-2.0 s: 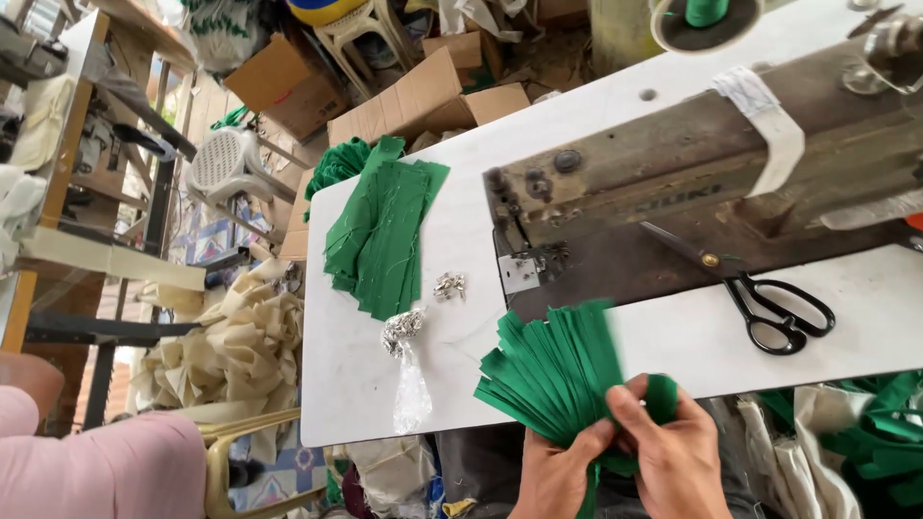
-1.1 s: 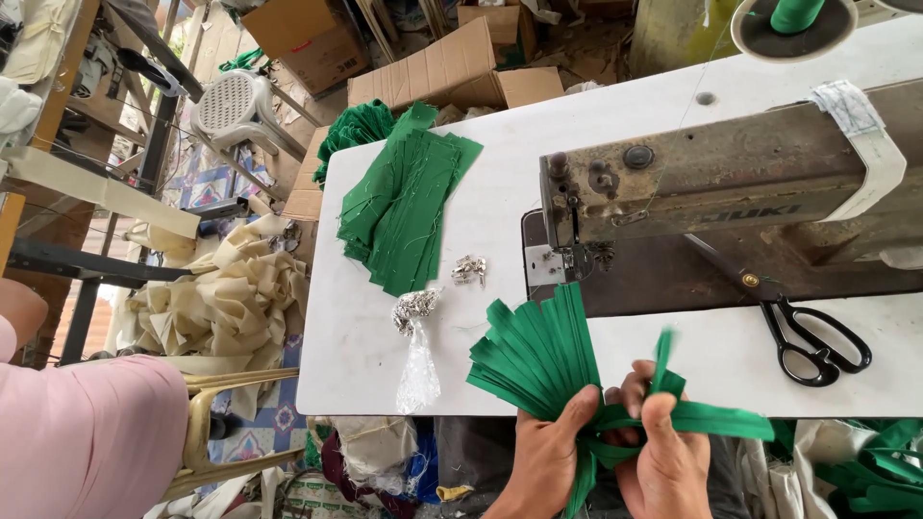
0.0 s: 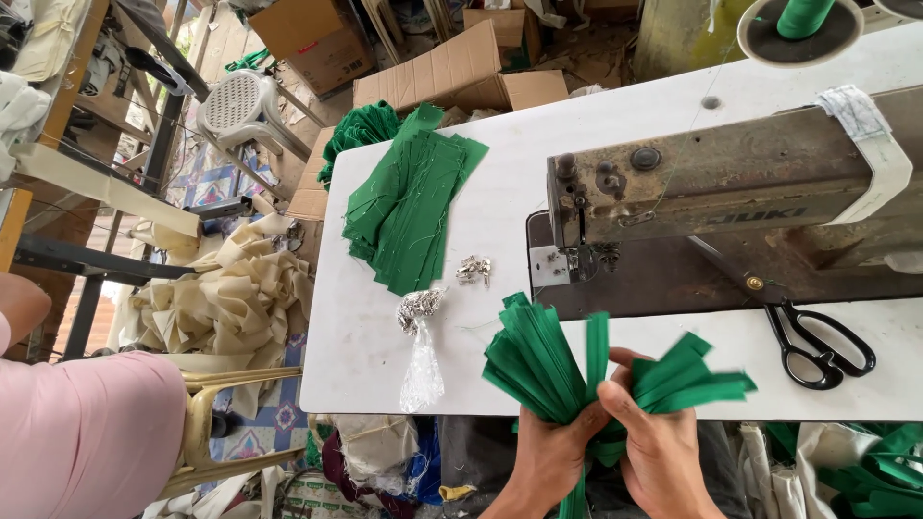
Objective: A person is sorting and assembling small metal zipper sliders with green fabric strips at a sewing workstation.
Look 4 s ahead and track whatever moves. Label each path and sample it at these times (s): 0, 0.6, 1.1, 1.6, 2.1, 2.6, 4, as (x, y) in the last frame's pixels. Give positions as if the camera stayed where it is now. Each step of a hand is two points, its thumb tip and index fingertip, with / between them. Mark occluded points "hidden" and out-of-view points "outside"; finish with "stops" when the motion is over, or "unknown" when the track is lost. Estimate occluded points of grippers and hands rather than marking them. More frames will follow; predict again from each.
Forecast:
left hand: (609, 393)/(607, 373) (598, 391)/(596, 385) (582, 388)/(586, 397) (582, 385)/(579, 370) (581, 387)/(571, 353) (568, 382)/(579, 375) (576, 377)/(573, 397)
right hand: (610, 382)/(616, 364) (597, 376)/(596, 360) (629, 439)/(626, 374) (611, 411)/(622, 378) (615, 421)/(617, 366) (614, 365)/(600, 364) (609, 373)/(616, 364)

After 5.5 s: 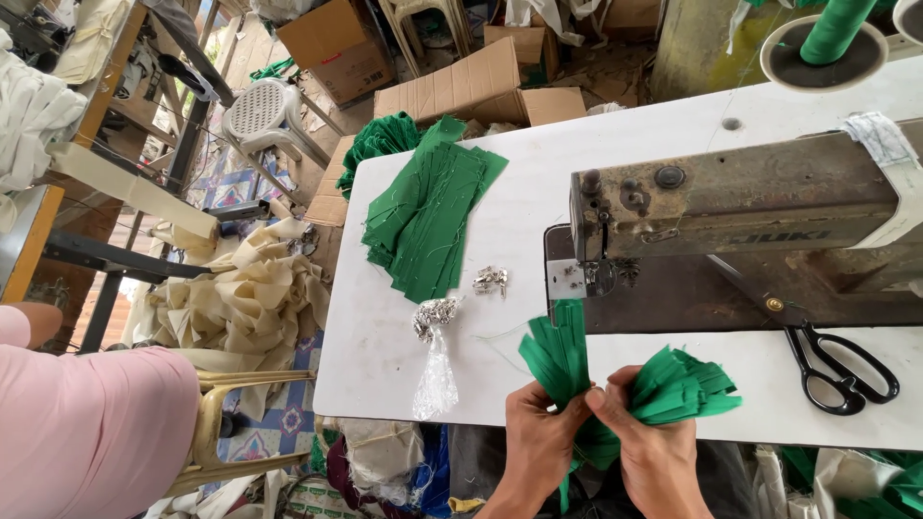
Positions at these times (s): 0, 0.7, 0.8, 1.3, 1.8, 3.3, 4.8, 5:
bundle of green zipper strips: (617, 398) (617, 400) (616, 397) (614, 385) (623, 400) (649, 398) hidden (714, 322)
left hand: (598, 391)/(597, 396) (593, 386)/(595, 399) (597, 386)/(597, 398) (598, 387)/(601, 384) (576, 378)/(578, 385) (577, 375)/(593, 363) (481, 352)/(456, 329) (458, 319)/(443, 293)
right hand: (600, 391)/(618, 378) (617, 381)/(617, 379) (602, 388)/(612, 376) (583, 383)/(596, 396) (611, 418)/(605, 384) (633, 396)/(626, 371) unknown

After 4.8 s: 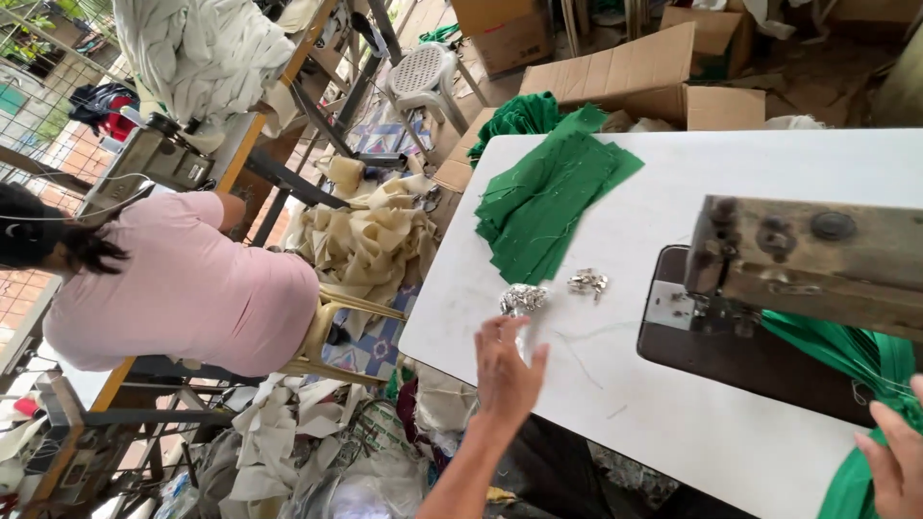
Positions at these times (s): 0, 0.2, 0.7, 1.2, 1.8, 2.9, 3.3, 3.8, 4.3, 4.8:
clear plastic bag of zipper sliders: (521, 306) (521, 306) (459, 300) (475, 307) (477, 329) stops
small pile of loose metal zipper sliders: (587, 283) (587, 283) (587, 283) (587, 283) (574, 284) (568, 285) (557, 281) (552, 278) (547, 278) (537, 273)
left hand: (549, 345)/(530, 317) (536, 308)/(528, 280) (492, 324)/(499, 309) (505, 322)/(506, 303) (545, 312)/(554, 284) (541, 314)/(549, 282) stops

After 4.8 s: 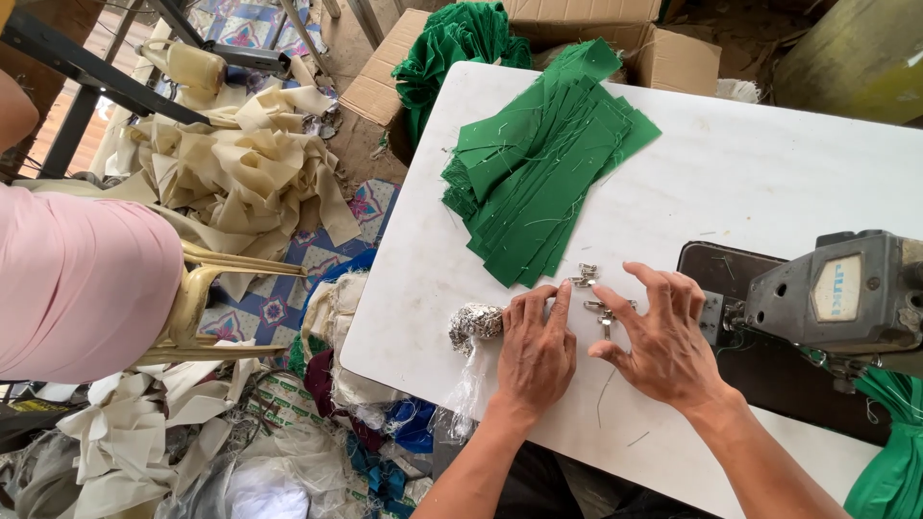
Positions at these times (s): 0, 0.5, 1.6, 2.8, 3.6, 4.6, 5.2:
clear plastic bag of zipper sliders: (475, 342) (475, 342) (475, 342) (526, 346) (504, 370) (501, 362) (509, 373)
left hand: (557, 326)/(568, 282) (556, 325)/(566, 280) (549, 330)/(548, 294) (510, 343)/(507, 331) (508, 384)/(504, 355) (497, 364)/(490, 347) (502, 369)/(497, 358)
right hand: (586, 355)/(597, 294) (574, 347)/(583, 277) (592, 343)/(603, 269) (515, 377)/(532, 335) (533, 374)/(532, 360) (501, 351)/(513, 328) (521, 372)/(516, 360)

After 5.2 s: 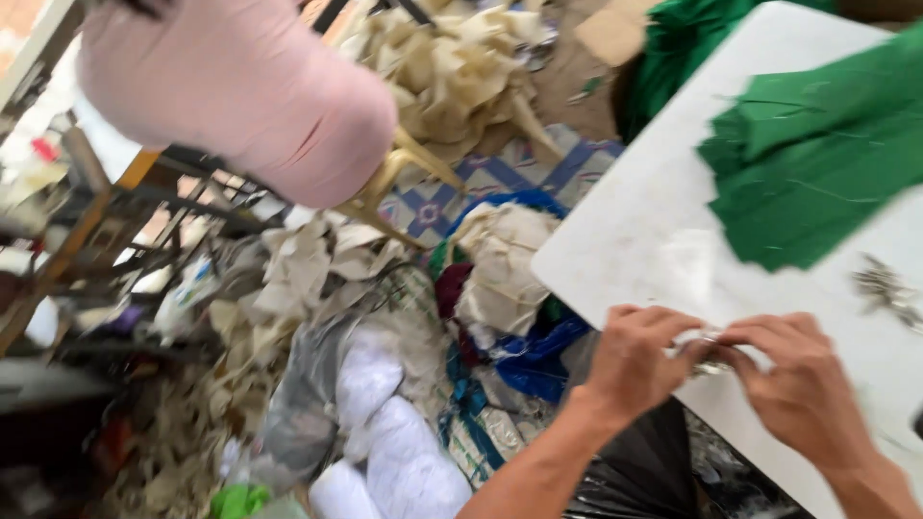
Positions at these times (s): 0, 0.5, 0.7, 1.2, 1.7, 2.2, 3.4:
clear plastic bag of zipper sliders: (707, 350) (706, 368) (727, 373) (737, 384) (742, 386) (711, 351) (742, 341)
left hand: (710, 341)/(706, 329) (703, 354)/(702, 360) (718, 351)/(719, 351) (714, 358)/(721, 351) (705, 362)/(707, 348) (701, 345)/(695, 337) (708, 338)/(707, 345)
right hand: (718, 356)/(718, 342) (729, 360)/(726, 357) (728, 363)/(729, 362) (729, 368)/(726, 379) (729, 368)/(725, 369) (714, 354)/(716, 346) (694, 365)/(728, 328)

